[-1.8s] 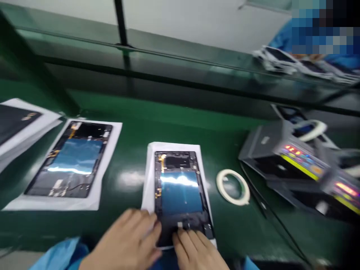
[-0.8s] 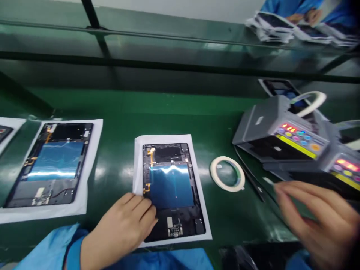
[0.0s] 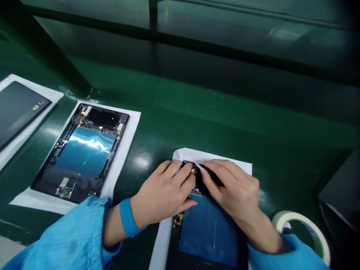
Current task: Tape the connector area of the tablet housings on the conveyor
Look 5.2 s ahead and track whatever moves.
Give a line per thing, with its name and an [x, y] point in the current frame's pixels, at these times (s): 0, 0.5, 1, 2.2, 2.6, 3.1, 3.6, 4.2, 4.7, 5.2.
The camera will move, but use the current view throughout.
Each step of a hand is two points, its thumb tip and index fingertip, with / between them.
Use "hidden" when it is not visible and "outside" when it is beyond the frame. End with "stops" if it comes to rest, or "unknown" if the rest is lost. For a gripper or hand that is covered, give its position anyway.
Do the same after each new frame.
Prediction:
small piece of white tape: hidden hidden hidden hidden hidden outside outside [284, 217] [248, 198] [248, 206]
left hand: [195, 202]/[193, 176] [196, 202]/[193, 176] [195, 202]/[193, 176] [192, 197]/[196, 170] [199, 193]/[197, 166] [201, 193]/[198, 165] [199, 192]/[200, 166] [210, 200]/[208, 182] [246, 199]/[237, 195] [245, 195]/[232, 195]
right hand: [205, 171]/[203, 165] [204, 173]/[202, 167] [203, 172]/[201, 167] [198, 185]/[193, 174] outside outside outside [296, 230]/[284, 221] [256, 208]/[242, 190] [254, 211]/[242, 192]

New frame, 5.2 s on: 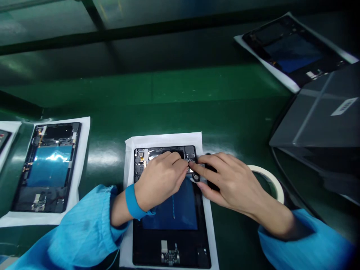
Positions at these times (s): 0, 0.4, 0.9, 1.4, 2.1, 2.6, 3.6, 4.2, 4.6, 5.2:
open tablet housing on white sheet: [170, 205] [170, 205] [170, 205] [170, 205] [170, 205] [170, 205] [170, 211] [55, 187] [52, 179] [52, 179]
open tablet housing on white sheet: [294, 52] [294, 52] [294, 52] [294, 52] [294, 52] [294, 52] [294, 52] [294, 52] [198, 73] [176, 80]
small piece of white tape: [191, 177] [189, 184] [191, 163] [190, 162] [189, 161] [188, 165] [185, 175] hidden hidden hidden
left hand: [187, 168]/[184, 171] [186, 168]/[183, 171] [186, 167]/[184, 169] [186, 166]/[184, 170] [186, 166]/[184, 169] [184, 168]/[182, 170] [139, 215]/[134, 218] [9, 187]/[16, 177] [164, 239]/[155, 229] [159, 234]/[151, 230]
right hand: [199, 179]/[191, 166] [196, 183]/[191, 166] [198, 166]/[197, 158] [197, 165]/[196, 160] [196, 164]/[195, 160] [192, 168]/[191, 168] [192, 194]/[183, 177] [192, 191]/[187, 174] [213, 114]/[222, 109] [204, 107]/[212, 111]

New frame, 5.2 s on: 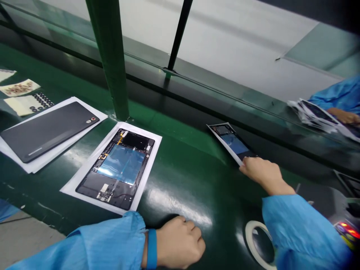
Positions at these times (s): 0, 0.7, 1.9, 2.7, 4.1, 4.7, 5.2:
open tablet housing on white sheet: [232, 143] [219, 218] [206, 221] stops
small piece of white tape: hidden outside outside outside [198, 173] stops
left hand: [199, 253]/[194, 245] [191, 249]/[190, 243] [173, 209]/[178, 214] [191, 217]/[189, 213] [198, 200]/[197, 180] stops
right hand: [243, 166]/[247, 171] [234, 257]/[233, 250] outside outside/[290, 260] [203, 176]/[202, 173] [200, 177]/[198, 174] [203, 184]/[196, 174]

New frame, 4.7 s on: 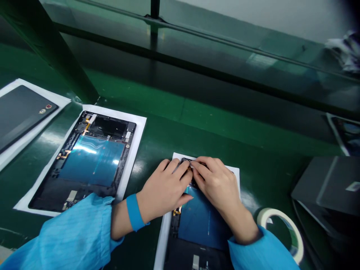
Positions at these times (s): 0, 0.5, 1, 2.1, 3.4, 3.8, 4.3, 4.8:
small piece of white tape: outside outside outside [234, 190] [234, 193] [234, 196] stops
left hand: [192, 196]/[191, 172] [190, 197]/[189, 172] [190, 188]/[194, 168] [218, 201]/[212, 192] [229, 186]/[224, 188] stops
right hand: [195, 168]/[192, 163] [198, 175]/[190, 163] [276, 227]/[272, 213] [242, 194]/[235, 183] [238, 198]/[233, 182] [239, 199]/[232, 185] stops

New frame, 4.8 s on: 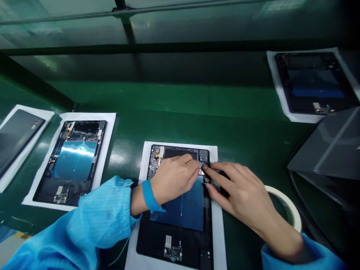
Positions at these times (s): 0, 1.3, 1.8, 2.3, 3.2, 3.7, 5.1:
open tablet housing on white sheet: [177, 205] [177, 205] [177, 205] [177, 205] [177, 205] [179, 212] [70, 162]
open tablet housing on white sheet: [314, 82] [314, 82] [314, 82] [314, 82] [314, 82] [314, 82] [201, 90]
small piece of white tape: [202, 178] [203, 163] [202, 162] [202, 164] [202, 168] hidden hidden
left hand: [199, 169]/[196, 171] [198, 169]/[194, 171] [198, 169]/[194, 171] [198, 168]/[194, 171] [118, 214]/[128, 191] [155, 216]/[149, 214] [174, 248]/[168, 235]
right hand: [210, 182]/[205, 169] [211, 166]/[210, 160] [208, 167]/[205, 165] [207, 169]/[204, 165] [212, 183]/[204, 168] [204, 188]/[199, 171] [214, 118]/[213, 115]

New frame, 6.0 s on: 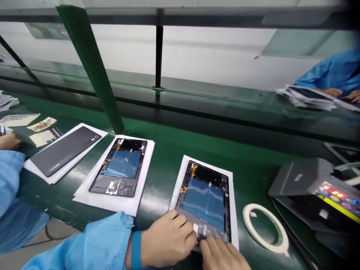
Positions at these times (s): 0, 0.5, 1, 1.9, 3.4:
open tablet housing on white sheet: [205, 205] [208, 216] [209, 207] stops
small piece of white tape: hidden hidden outside [205, 170] [194, 171]
left hand: [195, 248]/[189, 240] [196, 266]/[190, 265] [183, 236]/[193, 246] [194, 193]/[192, 178] [197, 190]/[194, 176]

